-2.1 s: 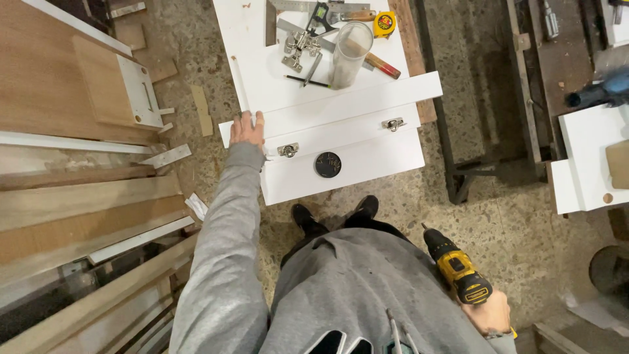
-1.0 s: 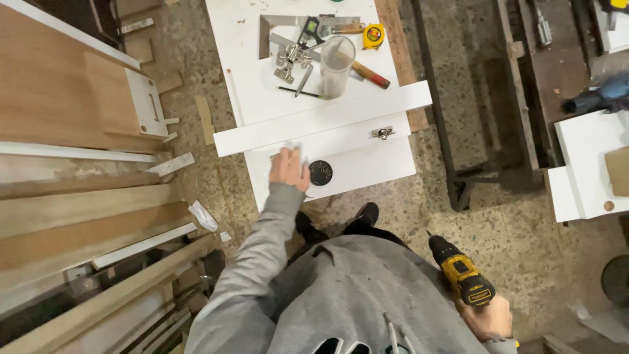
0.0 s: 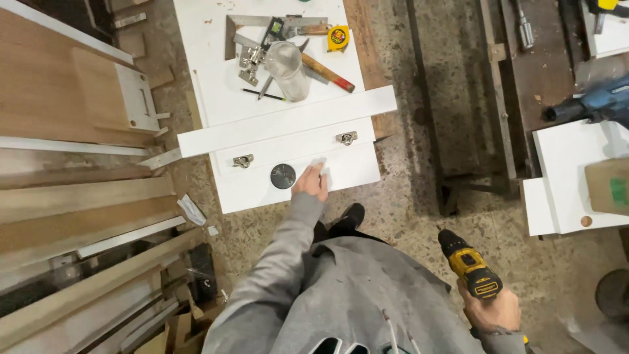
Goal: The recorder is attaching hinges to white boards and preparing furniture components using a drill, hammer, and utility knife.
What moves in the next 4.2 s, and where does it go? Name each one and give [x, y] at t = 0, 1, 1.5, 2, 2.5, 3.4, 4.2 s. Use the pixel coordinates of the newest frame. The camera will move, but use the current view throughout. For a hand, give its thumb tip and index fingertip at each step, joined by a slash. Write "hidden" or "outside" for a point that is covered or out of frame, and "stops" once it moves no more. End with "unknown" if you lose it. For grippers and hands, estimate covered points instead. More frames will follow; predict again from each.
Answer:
yellow and black cordless drill: [470, 265] outside outside outside outside outside outside
blue corded nail gun: [599, 104] [599, 104] [599, 104] [622, 62] outside outside outside
cardboard box of hinges: [609, 187] [609, 187] outside outside stops
left hand: [324, 176]/[321, 163] outside outside outside [607, 200]/[613, 179] outside outside
right hand: [459, 284]/[473, 285] outside outside outside outside outside outside

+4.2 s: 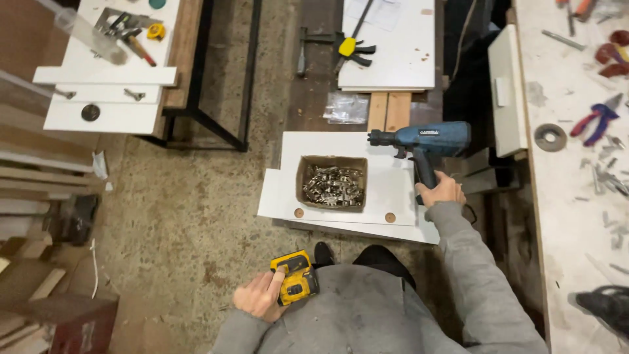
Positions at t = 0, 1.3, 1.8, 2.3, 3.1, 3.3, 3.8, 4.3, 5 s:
yellow and black cordless drill: [292, 278] [285, 285] [294, 269] [323, 188] [327, 165] [334, 159] [278, 195] stops
blue corded nail gun: [429, 141] [394, 117] stops
cardboard box of hinges: [332, 184] [356, 149] [425, 27] [417, 30] stops
left hand: [288, 306]/[282, 268] [289, 308]/[269, 278] [293, 292]/[278, 260] [328, 200]/[323, 177] [258, 225]/[247, 213] [235, 311]/[227, 304] [154, 336]/[152, 328] [79, 262]/[78, 253] [51, 105]/[49, 93]
right hand: [417, 187]/[434, 173] [386, 123]/[388, 119] [411, 35]/[419, 44] [402, 169]/[402, 171] [328, 178]/[339, 174] [334, 167]/[341, 166] [299, 179]/[309, 167] [150, 176]/[150, 161] [144, 197]/[158, 192]

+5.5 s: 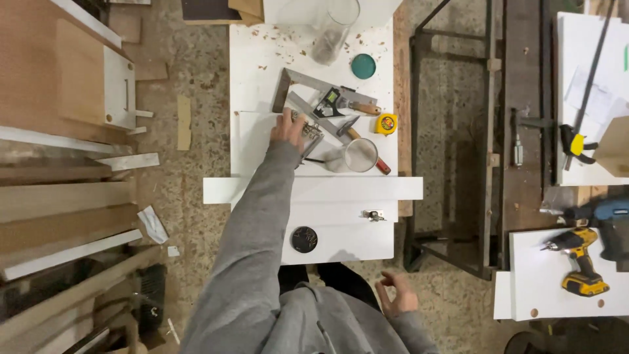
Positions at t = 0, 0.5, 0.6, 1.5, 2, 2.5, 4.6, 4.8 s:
bunch of metal hinges: [306, 127] [310, 131] [313, 131] [281, 169] [392, 248] [533, 259] [595, 243] [595, 243]
round black lid with screws: [304, 239] [312, 226] [313, 226] [325, 227] [391, 233] [522, 261] hidden hidden
left hand: [297, 136]/[303, 118] [300, 137]/[306, 119] [304, 139]/[310, 124] [276, 177]/[274, 164] [368, 247]/[368, 234] [495, 255]/[498, 245] [378, 208]/[372, 201] [336, 146]/[330, 138]
right hand: [381, 282]/[388, 271] [311, 244]/[318, 209] [310, 243]/[313, 208] [324, 239]/[330, 217] [385, 247]/[402, 225] [512, 270]/[539, 261] unknown

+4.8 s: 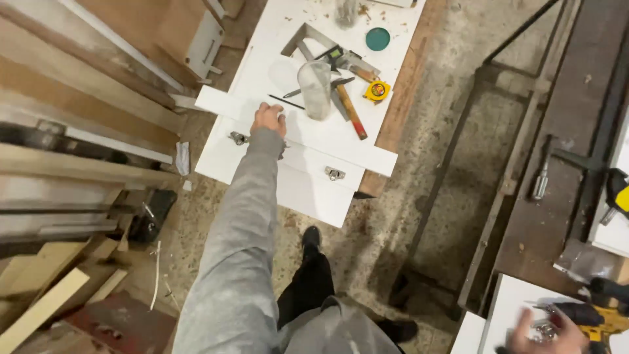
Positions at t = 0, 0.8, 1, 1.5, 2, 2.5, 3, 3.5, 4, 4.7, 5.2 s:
hammer with red-tipped wooden handle: [350, 108] [343, 104] [349, 102] [383, 209] [408, 236] [476, 295] outside outside outside outside hidden
black pencil: [287, 101] [281, 116] [283, 95] [293, 101] [262, 87] [370, 231] [542, 308] hidden hidden [481, 288] [443, 141]
metal center punch: [293, 93] [273, 113] [255, 115] [281, 90] [251, 79] [378, 205] hidden hidden hidden outside hidden
left hand: [282, 121]/[281, 114] [267, 116]/[266, 111] [242, 117]/[241, 112] [294, 96]/[282, 99] [263, 80]/[256, 84] [372, 214]/[368, 213] [534, 313]/[529, 303] [538, 313]/[544, 303] [585, 325]/[588, 317] [478, 277]/[481, 281] [433, 141]/[443, 145]

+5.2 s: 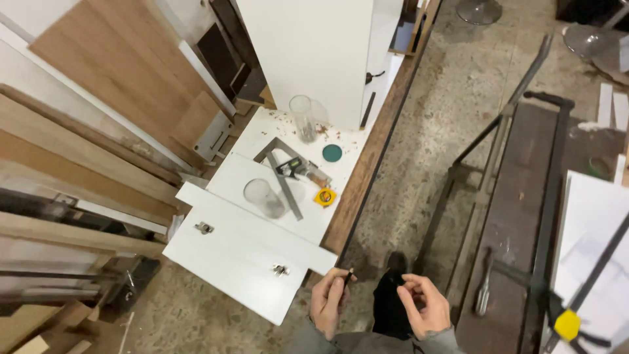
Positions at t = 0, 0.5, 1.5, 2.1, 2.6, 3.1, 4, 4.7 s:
black pencil: [347, 278] [422, 145] outside outside outside outside outside outside
left hand: [342, 276]/[354, 279] [420, 143]/[427, 150] outside outside outside outside outside outside
right hand: [404, 289]/[408, 279] [489, 141]/[490, 139] outside outside outside outside outside outside

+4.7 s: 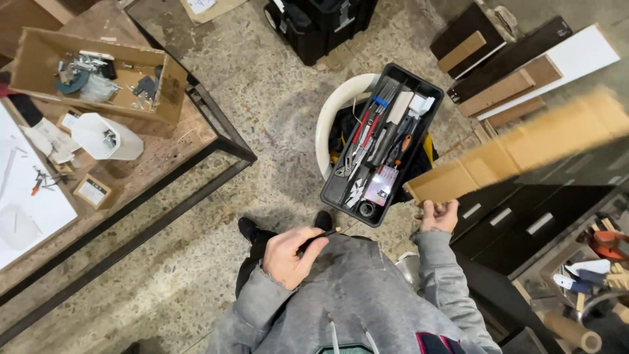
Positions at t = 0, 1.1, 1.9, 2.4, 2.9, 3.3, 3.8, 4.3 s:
black pencil: [320, 235] [42, 341] outside outside outside outside outside outside
small orange drill bit: [36, 187] [36, 187] [36, 187] [36, 187] [10, 154] outside outside outside
left hand: [321, 242]/[317, 232] [44, 345]/[46, 337] outside outside outside outside outside outside
right hand: [428, 202]/[440, 197] [213, 196]/[225, 161] [178, 112]/[188, 102] [62, 138]/[55, 125] [55, 109]/[52, 107] [33, 122]/[27, 122] [88, 145]/[76, 148] [86, 143]/[64, 151]

